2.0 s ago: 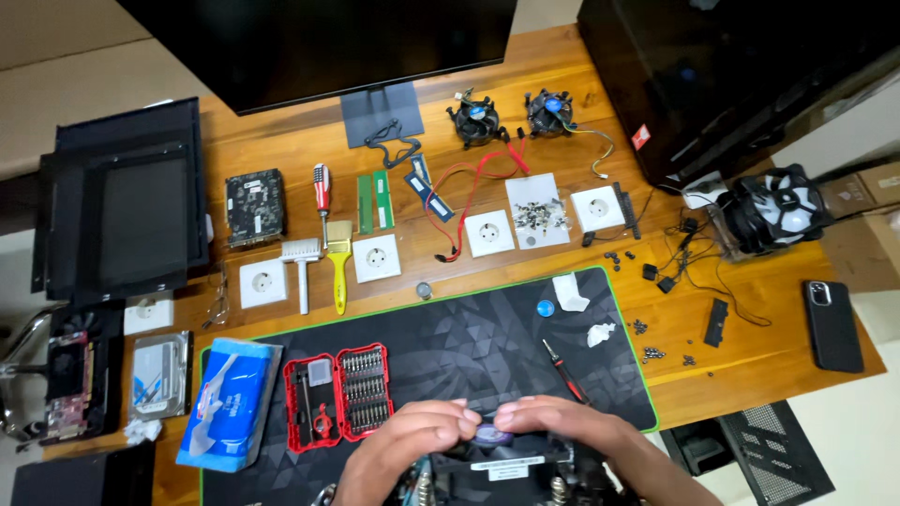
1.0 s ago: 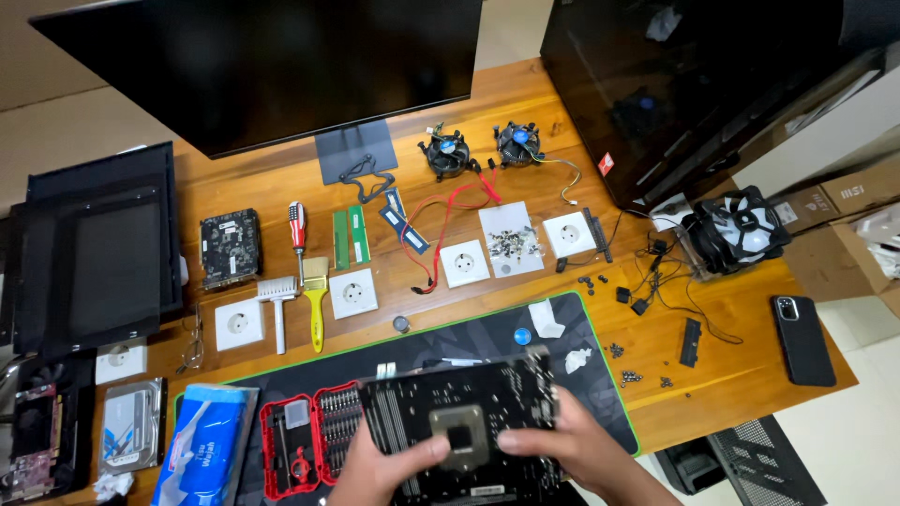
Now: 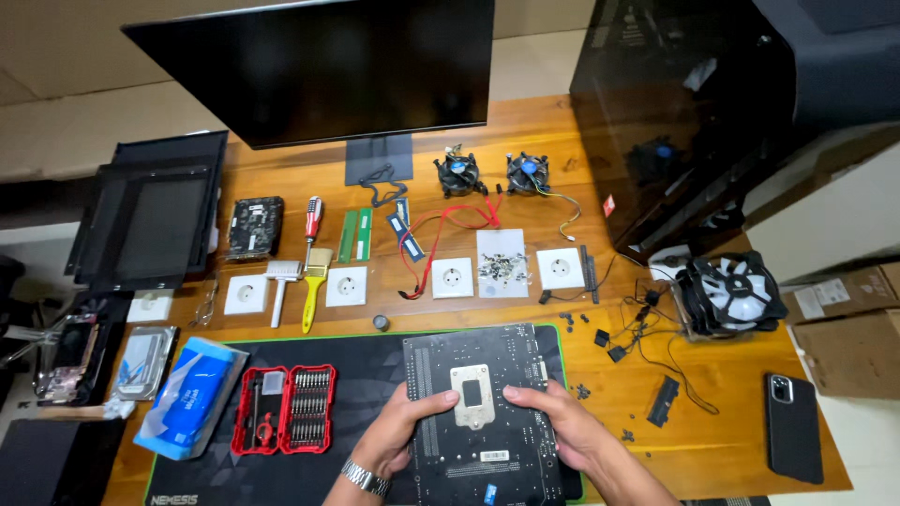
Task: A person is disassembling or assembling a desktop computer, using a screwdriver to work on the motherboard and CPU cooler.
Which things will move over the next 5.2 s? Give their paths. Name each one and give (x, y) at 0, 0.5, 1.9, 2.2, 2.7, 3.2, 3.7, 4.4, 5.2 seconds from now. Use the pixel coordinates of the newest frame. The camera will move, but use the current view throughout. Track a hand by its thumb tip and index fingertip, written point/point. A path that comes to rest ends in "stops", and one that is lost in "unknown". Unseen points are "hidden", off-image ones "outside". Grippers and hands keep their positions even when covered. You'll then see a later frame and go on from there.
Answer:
motherboard with CPU cooler: (478, 415) (446, 411) (421, 407) (420, 410) (418, 406) (414, 401) stops
left hand: (457, 396)/(460, 374) (429, 393)/(433, 374) (403, 385)/(411, 371) (403, 391)/(408, 376) (405, 389)/(398, 380) (401, 385)/(382, 367) (382, 414)/(353, 350) (346, 428)/(361, 344) (399, 477)/(398, 396)
right hand: (508, 391)/(546, 384) (465, 393)/(474, 382) (438, 388)/(454, 381) (433, 392)/(434, 382) (428, 386)/(437, 374) (427, 380)/(440, 372) (442, 410)/(488, 342) (474, 395)/(516, 339) (438, 481)/(415, 390)

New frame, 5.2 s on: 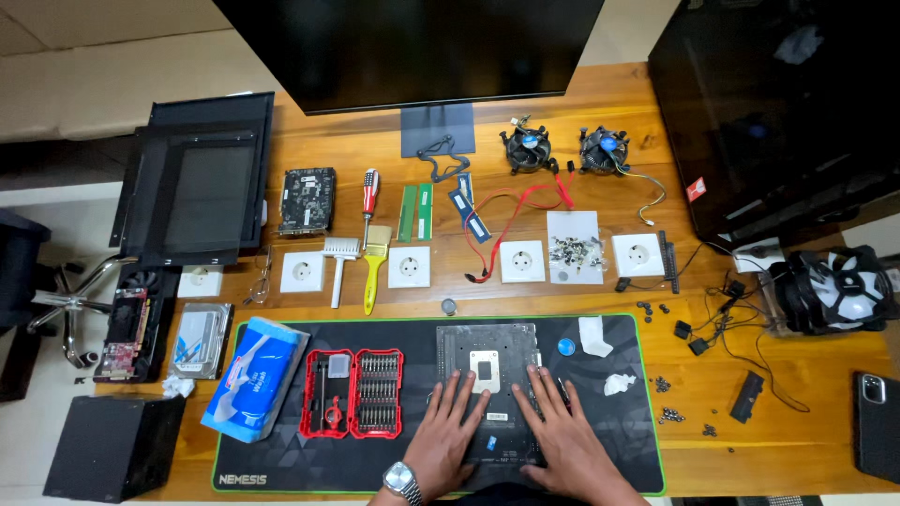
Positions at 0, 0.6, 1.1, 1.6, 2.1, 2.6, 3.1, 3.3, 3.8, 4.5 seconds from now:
left hand: (477, 468)/(490, 391) (471, 471)/(441, 383) (455, 466)/(438, 439) (449, 464)/(439, 453) (449, 453)/(437, 458) (461, 374)/(425, 344) (467, 387)/(431, 340) (458, 372)/(434, 340) (452, 367)/(437, 344) (460, 369)/(433, 361)
right hand: (520, 474)/(512, 386) (522, 470)/(539, 387) (537, 466)/(549, 428) (544, 457)/(551, 460) (542, 449)/(548, 454) (520, 379)/(548, 353) (517, 379)/(538, 331) (521, 367)/(535, 330) (523, 366)/(535, 353) (510, 371)/(516, 359)

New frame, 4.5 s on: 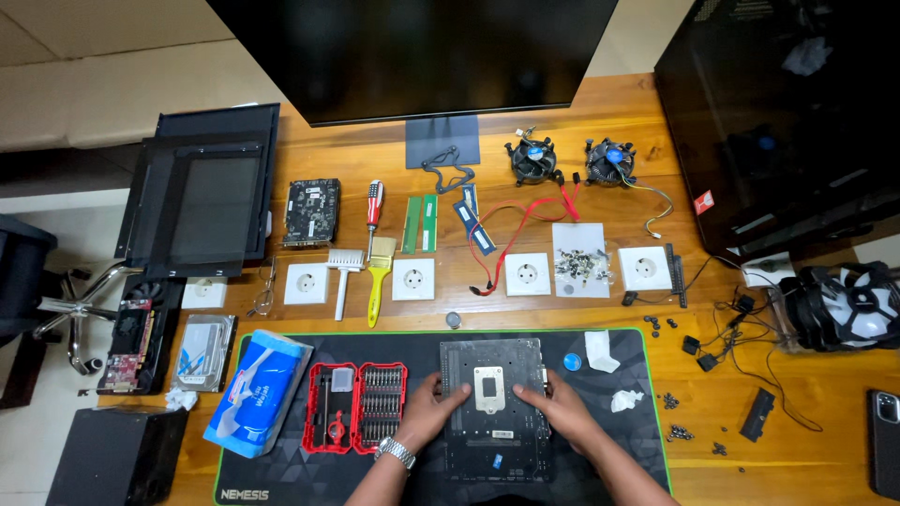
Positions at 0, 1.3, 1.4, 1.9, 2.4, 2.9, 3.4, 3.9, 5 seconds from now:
motherboard with CPU cooler: (494, 409) (496, 412) (497, 413) (509, 417) (491, 410) (468, 402) (448, 404) (475, 432) (474, 432)
left hand: (466, 384)/(438, 375) (550, 421)/(504, 377) (550, 425)/(506, 376) (550, 425)/(506, 375) (518, 421)/(480, 368) (492, 415)/(466, 363) (443, 420)/(447, 368) (447, 431)/(453, 428) (452, 438)/(432, 404)
right hand: (517, 387)/(523, 374) (572, 417)/(556, 418) (572, 422)/(555, 417) (556, 427)/(542, 416) (534, 421)/(532, 400) (491, 410)/(483, 392) (473, 413)/(476, 384) (495, 449)/(489, 414) (524, 415)/(521, 398)

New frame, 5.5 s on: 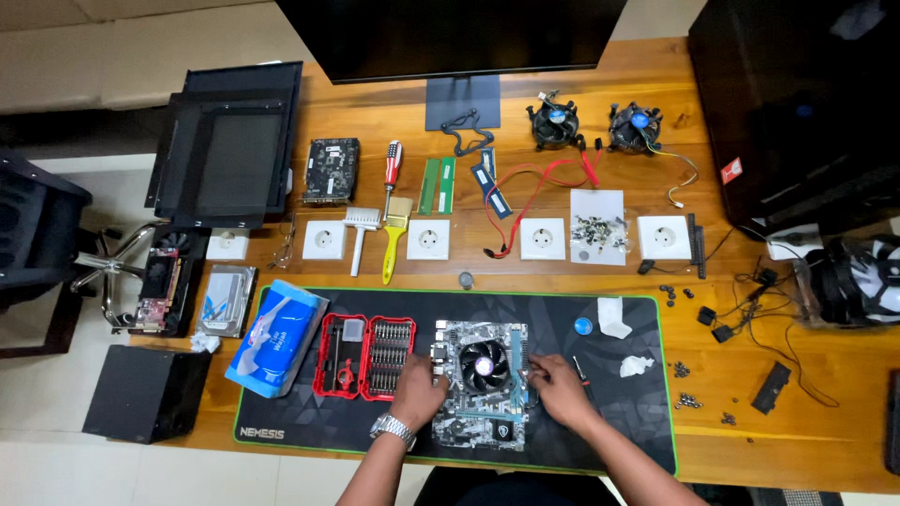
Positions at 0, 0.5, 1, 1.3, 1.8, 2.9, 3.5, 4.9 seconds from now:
red and black precision screwdriver: (584, 379) (584, 379) (584, 379) (584, 379) hidden (594, 379) (529, 349) (509, 343)
left hand: (445, 377)/(435, 381) (461, 395)/(459, 333) (462, 390)/(461, 335) (463, 391)/(461, 335) (452, 366)/(457, 338) (487, 398)/(483, 334) (477, 398)/(480, 336) (484, 393)/(480, 323)
right hand: (531, 372)/(528, 355) (504, 404)/(506, 341) (503, 395)/(506, 340) (504, 395)/(506, 340) (510, 348)/(506, 343) (595, 389)/(606, 386) (529, 359)/(533, 345) (506, 340)/(517, 342)

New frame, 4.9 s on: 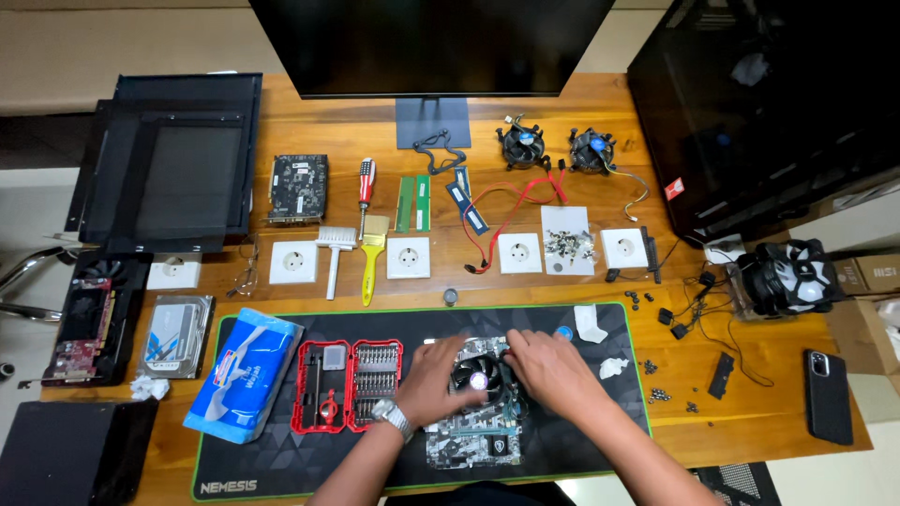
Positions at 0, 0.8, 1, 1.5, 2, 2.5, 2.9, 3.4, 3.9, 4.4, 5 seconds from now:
motherboard with CPU cooler: (472, 402) (472, 402) (475, 395) (476, 401) (477, 410) (478, 419) (480, 421) (481, 422) (479, 416) (478, 407) (477, 402)
red and black precision screwdriver: (510, 357) (513, 365) (510, 371) (521, 400) (535, 440) (531, 450) (530, 458) (530, 456) (538, 460) (572, 406) (564, 392)
left hand: (491, 410)/(475, 340) (482, 345)/(476, 344) (497, 367)/(486, 339) (503, 405)/(494, 339) (510, 431)/(499, 355) (511, 446)/(509, 359) (512, 454)/(506, 384) (515, 458)/(513, 381) (515, 451)/(514, 371) (501, 407)/(501, 341) (497, 394)/(500, 332)
right hand: (508, 355)/(520, 356) (516, 376)/(521, 384) (521, 392)/(521, 399) (524, 422)/(526, 425) (530, 457)/(552, 486) (522, 468)/(548, 483) (518, 482)/(541, 487) (520, 481)/(548, 489) (533, 482)/(553, 488) (571, 422)/(579, 424) (508, 415)/(534, 352)

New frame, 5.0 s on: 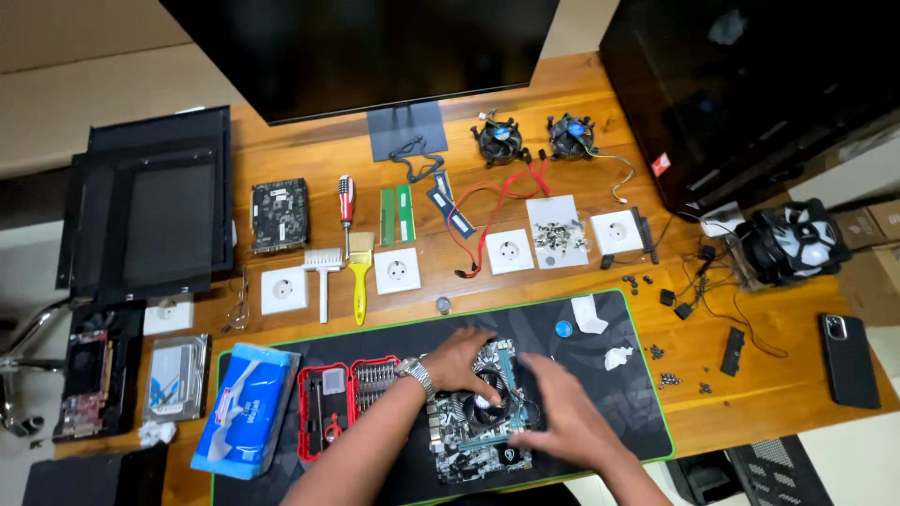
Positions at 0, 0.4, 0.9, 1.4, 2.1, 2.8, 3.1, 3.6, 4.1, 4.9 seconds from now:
left hand: (496, 402)/(496, 336) (478, 334)/(481, 317) (474, 319)/(488, 330) (479, 331)/(489, 336) (458, 429)/(452, 430) (458, 426)/(458, 424) (455, 428)/(452, 418) (454, 427)/(451, 419) (484, 431)/(450, 381) (465, 433)/(455, 366)
right hand: (508, 424)/(528, 355) (503, 420)/(480, 353) (496, 428)/(470, 368) (498, 429)/(471, 375) (541, 430)/(545, 373) (619, 441)/(622, 422) (618, 441)/(624, 423) (621, 443)/(625, 425) (592, 417)/(594, 411) (506, 416)/(481, 362)

